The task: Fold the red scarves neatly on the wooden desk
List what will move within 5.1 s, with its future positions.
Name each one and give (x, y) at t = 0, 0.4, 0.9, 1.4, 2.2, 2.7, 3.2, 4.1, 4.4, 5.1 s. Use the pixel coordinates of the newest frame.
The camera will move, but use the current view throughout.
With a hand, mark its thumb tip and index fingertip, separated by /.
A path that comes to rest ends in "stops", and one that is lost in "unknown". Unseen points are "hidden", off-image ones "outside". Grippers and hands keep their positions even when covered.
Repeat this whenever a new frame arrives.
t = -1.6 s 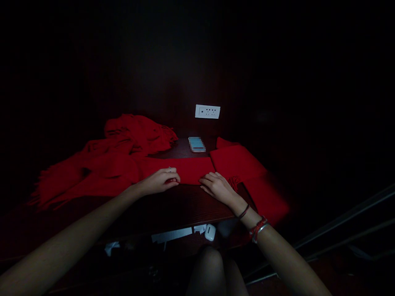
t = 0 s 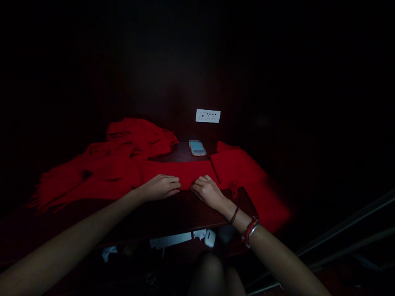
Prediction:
long red fringed scarf: (168, 171) (165, 173) (162, 173) (162, 174) (161, 173) (160, 175) (165, 173) stops
left hand: (179, 190)/(178, 190) (157, 188)/(160, 188) (158, 189)/(155, 190) (152, 188)/(152, 188) (148, 186)/(147, 188) (141, 191)/(141, 194) (174, 182)/(175, 182) (188, 188)/(188, 189) (192, 189)/(191, 188) (192, 189)/(192, 191)
right hand: (192, 191)/(193, 191) (183, 192)/(183, 189) (175, 192)/(175, 188) (169, 192)/(170, 188) (164, 190)/(167, 190) (173, 188)/(173, 185) (246, 166)/(251, 168) (207, 187)/(204, 187) (206, 187)/(205, 187) (211, 188)/(210, 188)

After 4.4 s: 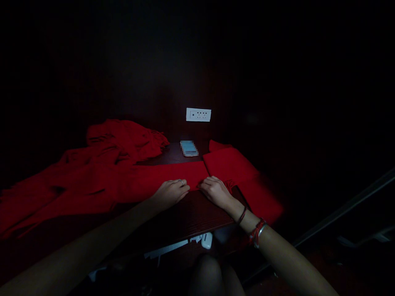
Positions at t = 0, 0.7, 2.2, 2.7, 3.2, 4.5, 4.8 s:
long red fringed scarf: (159, 177) (158, 178) (158, 180) (148, 183) (148, 185) (151, 188) (148, 184)
left hand: (186, 192)/(185, 192) (186, 193)/(185, 194) (169, 180)/(170, 174) (152, 166)/(151, 160) (163, 175)/(163, 168) (104, 146)/(100, 138) (157, 200)/(165, 187)
right hand: (200, 189)/(199, 189) (206, 190)/(205, 190) (230, 143)/(228, 141) (177, 169)/(178, 168) (200, 172)/(199, 157) (194, 183)/(190, 177) (192, 191)/(187, 181)

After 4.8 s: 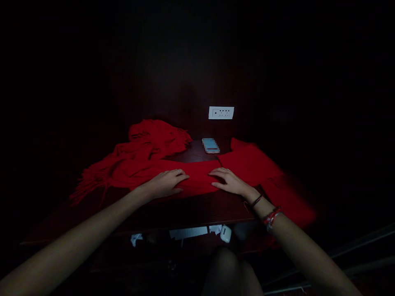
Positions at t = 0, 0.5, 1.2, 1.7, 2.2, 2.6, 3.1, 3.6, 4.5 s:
left hand: (183, 189)/(190, 179) (191, 183)/(197, 176) (182, 183)/(184, 185) (188, 196)/(193, 192) (184, 187)/(203, 187) (195, 188)/(203, 178) (202, 189)/(205, 188) (201, 187)/(206, 185) (204, 189)/(200, 190)
right hand: (213, 184)/(208, 175) (221, 179)/(216, 177) (226, 187)/(215, 181) (225, 193)/(221, 191) (222, 193)/(217, 186) (219, 187)/(215, 186) (232, 186)/(231, 187) (232, 186)/(230, 186) (214, 189)/(213, 190)

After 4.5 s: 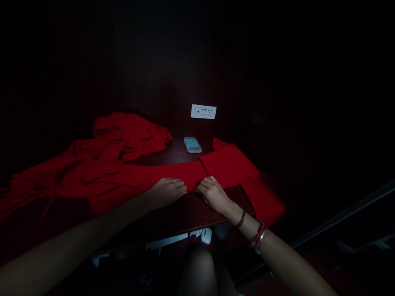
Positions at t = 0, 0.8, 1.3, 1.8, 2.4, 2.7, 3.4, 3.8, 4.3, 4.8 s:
long red fringed scarf: (157, 175) (157, 176) (156, 175) (148, 179) (150, 176) (156, 171) (158, 171) (159, 167) (158, 165) (160, 169)
left hand: (184, 191)/(180, 193) (173, 200)/(183, 200) (172, 192)/(183, 184) (151, 185)/(144, 180) (166, 180)/(163, 167) (167, 173)/(172, 169) (134, 162)/(129, 162) (165, 184)/(179, 181) (164, 173)/(171, 177) (189, 182)/(192, 175)
right hand: (195, 191)/(194, 191) (239, 170)/(237, 169) (245, 152)/(244, 153) (179, 170)/(179, 169) (216, 160)/(215, 146) (230, 160)/(228, 151) (200, 176)/(195, 175) (200, 182)/(194, 176) (206, 177)/(197, 171) (204, 176)/(200, 174)

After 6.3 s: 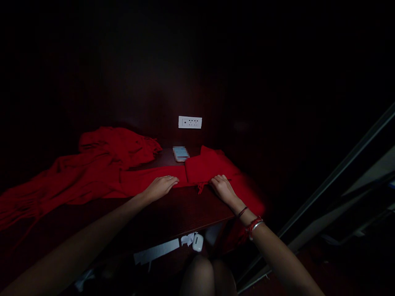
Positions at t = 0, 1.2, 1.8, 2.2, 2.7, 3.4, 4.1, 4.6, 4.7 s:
left hand: (177, 183)/(178, 184) (178, 185)/(175, 186) (178, 185)/(174, 186) (174, 185)/(173, 185) (169, 183)/(166, 184) (163, 192)/(165, 189) (145, 193)/(146, 193) (139, 188)/(140, 190) (139, 189)/(138, 191)
right hand: (211, 184)/(211, 185) (187, 185)/(187, 185) (185, 184)/(186, 184) (187, 183)/(184, 182) (188, 183)/(187, 185) (185, 187)/(183, 188) (174, 190)/(173, 191) (165, 192)/(164, 183) (160, 193)/(160, 185)

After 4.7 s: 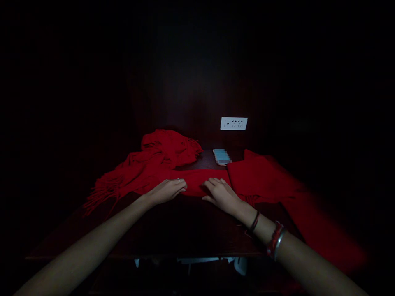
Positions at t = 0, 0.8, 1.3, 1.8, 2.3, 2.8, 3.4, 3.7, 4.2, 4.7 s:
long red fringed scarf: (189, 181) (190, 184) (189, 181) (190, 180) (189, 177) (186, 173) (190, 181) stops
left hand: (185, 190)/(184, 192) (173, 191)/(172, 194) (172, 190)/(174, 185) (171, 183)/(174, 182) (156, 189)/(156, 186) (119, 161)/(122, 160) (183, 190)/(188, 185) (184, 190)/(187, 190) (186, 196)/(187, 197) (187, 194)/(185, 194)
right hand: (204, 197)/(204, 189) (200, 197)/(200, 196) (196, 187)/(195, 190) (196, 185)/(198, 186) (200, 177)/(201, 179) (203, 176)/(203, 179) (198, 186)/(197, 187) (199, 186)/(198, 187) stops

